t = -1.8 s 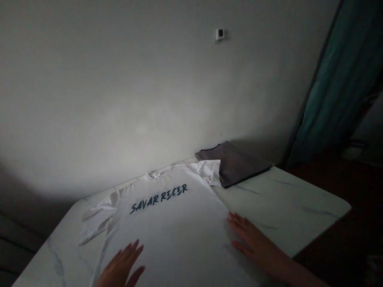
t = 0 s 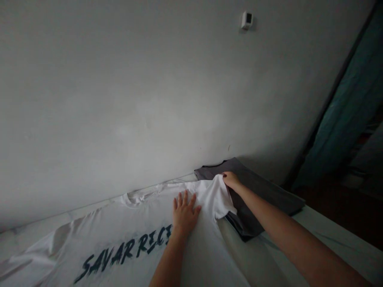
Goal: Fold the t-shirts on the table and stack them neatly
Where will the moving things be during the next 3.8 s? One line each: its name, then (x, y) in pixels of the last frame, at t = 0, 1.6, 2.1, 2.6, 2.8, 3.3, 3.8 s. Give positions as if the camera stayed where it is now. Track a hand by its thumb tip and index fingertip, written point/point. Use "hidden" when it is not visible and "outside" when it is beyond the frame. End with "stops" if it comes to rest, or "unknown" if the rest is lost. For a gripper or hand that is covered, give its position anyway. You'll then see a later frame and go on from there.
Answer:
white t-shirt with dark lettering: (144, 267) (139, 267) (140, 263) (139, 269) (140, 284) (149, 280) outside
left hand: (199, 207)/(195, 194) (198, 207)/(195, 192) (198, 206)/(196, 194) (201, 209)/(196, 192) (195, 205)/(192, 189) (128, 222)/(127, 209) (86, 231)/(90, 218)
right hand: (222, 176)/(218, 177) (166, 198)/(168, 187) (160, 198)/(162, 186) unknown

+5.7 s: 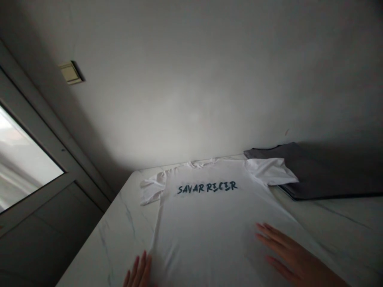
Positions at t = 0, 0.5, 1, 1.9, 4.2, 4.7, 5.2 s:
white t-shirt with dark lettering: (214, 235) (213, 210) (214, 213) (230, 240) (220, 217) (228, 227) (224, 224)
right hand: (268, 260)/(253, 237) (169, 188)/(167, 181) (168, 182)/(165, 177) outside (193, 168)/(194, 166) (194, 167)/(194, 164) (196, 165)/(197, 165)

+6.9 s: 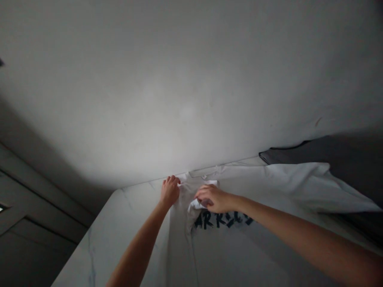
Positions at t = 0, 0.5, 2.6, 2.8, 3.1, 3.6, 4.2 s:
white t-shirt with dark lettering: (227, 251) (231, 263) (239, 249) (238, 247) (234, 242) (237, 258) outside
left hand: (177, 187)/(181, 184) (185, 195)/(182, 186) (188, 196)/(184, 185) (185, 195)/(184, 185) (177, 191)/(180, 181) (180, 190)/(179, 180) (188, 215)/(185, 199)
right hand: (209, 205)/(200, 209) (200, 232)/(198, 214) unknown

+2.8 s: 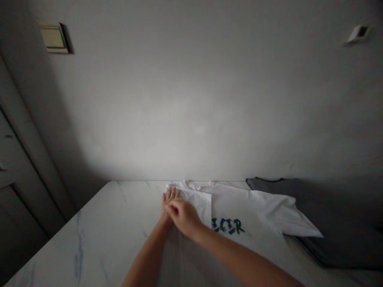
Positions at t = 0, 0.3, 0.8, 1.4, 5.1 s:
white t-shirt with dark lettering: (218, 255) (216, 250) (217, 264) outside (225, 263)
left hand: (180, 200)/(180, 191) (173, 194)/(176, 186) (176, 193)/(176, 185) (182, 216)/(181, 202) (204, 202)/(203, 204)

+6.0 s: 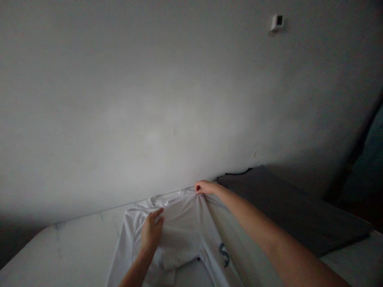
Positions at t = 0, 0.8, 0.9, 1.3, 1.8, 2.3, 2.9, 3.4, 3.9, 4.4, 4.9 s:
white t-shirt with dark lettering: (177, 267) (177, 278) (176, 278) outside outside outside outside outside outside outside outside
left hand: (161, 217)/(163, 210) (154, 232)/(158, 218) (154, 233)/(156, 218) (175, 238)/(156, 215) (164, 247)/(155, 219) (159, 221)/(155, 224) (187, 236)/(184, 217) (167, 223)/(171, 215) (156, 220)/(156, 218) (155, 219)/(156, 218) (195, 256)/(184, 218)
right hand: (198, 194)/(195, 194) (200, 194)/(196, 192) (198, 193)/(195, 191) (195, 200)/(192, 197) (198, 227)/(196, 211) (198, 228)/(196, 211) (198, 227)/(196, 211) (200, 227)/(196, 213) (171, 284)/(170, 286) (172, 286)/outside (192, 218)/(185, 212)

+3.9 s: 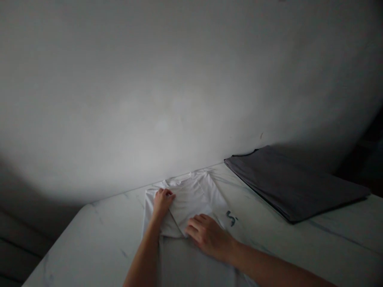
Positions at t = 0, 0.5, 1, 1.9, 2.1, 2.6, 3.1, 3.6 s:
white t-shirt with dark lettering: (191, 255) (193, 258) (195, 250) (193, 247) (192, 245) (191, 244) (192, 248) (194, 250)
left hand: (172, 196)/(172, 195) (171, 195)/(172, 195) (207, 220)/(196, 193) (208, 225)/(187, 191) (208, 224)/(187, 192) (198, 205)/(184, 191) (170, 195)/(169, 193) (172, 194)/(171, 190)
right hand: (190, 237)/(190, 238) (191, 238)/(189, 242) (203, 192)/(197, 189) (193, 201)/(187, 190) (190, 191)/(186, 183) (192, 188)/(192, 176) (199, 188)/(201, 178) (199, 188)/(201, 178)

